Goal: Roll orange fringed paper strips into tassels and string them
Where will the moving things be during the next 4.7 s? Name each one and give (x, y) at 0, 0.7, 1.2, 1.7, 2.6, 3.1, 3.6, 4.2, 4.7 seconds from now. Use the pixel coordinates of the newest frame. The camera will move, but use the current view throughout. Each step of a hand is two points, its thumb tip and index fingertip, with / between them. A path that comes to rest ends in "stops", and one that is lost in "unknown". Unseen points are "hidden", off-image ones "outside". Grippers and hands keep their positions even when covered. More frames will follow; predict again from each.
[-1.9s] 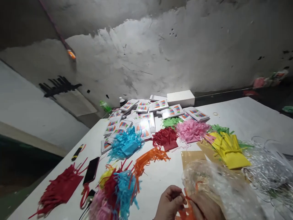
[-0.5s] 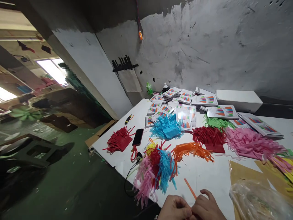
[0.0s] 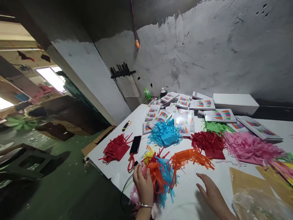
orange paper tassel: (155, 174) (143, 175) stops
orange fringed paper strip: (190, 157) (187, 157) (196, 199) (203, 198) (199, 191) (197, 189) (199, 193) (196, 190) (200, 196)
left hand: (150, 168)/(148, 163) (180, 155)/(185, 153) (189, 204)/(194, 200) (195, 206)/(200, 207) (192, 183)/(190, 187) (195, 189)/(192, 180) (192, 193)/(193, 196) (192, 189)/(191, 185) (193, 196)/(195, 199)
right hand: (200, 181)/(194, 173) (197, 154)/(190, 152) (215, 219)/(202, 210) (225, 205)/(221, 192) (207, 186)/(207, 192) (205, 197)/(201, 198) (210, 197)/(207, 199) (203, 193)/(201, 197) (210, 196)/(207, 200)

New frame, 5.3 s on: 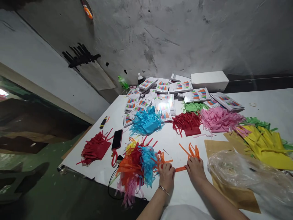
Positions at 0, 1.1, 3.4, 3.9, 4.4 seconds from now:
orange fringed paper strip: (181, 169) (180, 169) hidden (257, 190) (210, 205)
left hand: (173, 170)/(175, 171) (173, 169)/(176, 170) (232, 166)/(234, 169) (256, 184)/(244, 181) (210, 197)/(204, 193)

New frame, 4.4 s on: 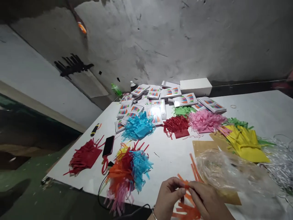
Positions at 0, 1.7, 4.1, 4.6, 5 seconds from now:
orange fringed paper strip: (189, 199) (143, 180) hidden (128, 170) (128, 170)
thin white string: hidden hidden hidden (152, 159) (134, 172)
left hand: (187, 190)/(185, 189) (132, 174)/(137, 173) unknown
right hand: (191, 190)/(187, 193) (151, 185)/(148, 178) unknown

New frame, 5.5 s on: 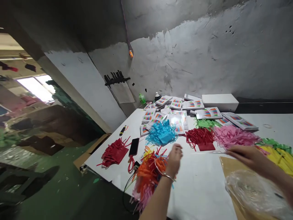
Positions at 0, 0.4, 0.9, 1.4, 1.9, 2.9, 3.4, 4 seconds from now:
thin white string: (163, 164) (168, 164) (173, 163) (169, 163) (169, 161) (176, 162) stops
left hand: (179, 148)/(182, 149) (197, 146)/(197, 149) (197, 144)/(197, 147) (196, 152)/(197, 156) (186, 159)/(187, 163) (208, 183)/(208, 173) (203, 183)/(204, 174) (212, 180)/(210, 189)
right hand: (229, 153)/(226, 156) (205, 152)/(202, 155) (212, 150)/(210, 155) (213, 164)/(211, 170) (236, 168)/(235, 174) (218, 170)/(216, 175) (209, 181)/(211, 189) (214, 175)/(216, 184)

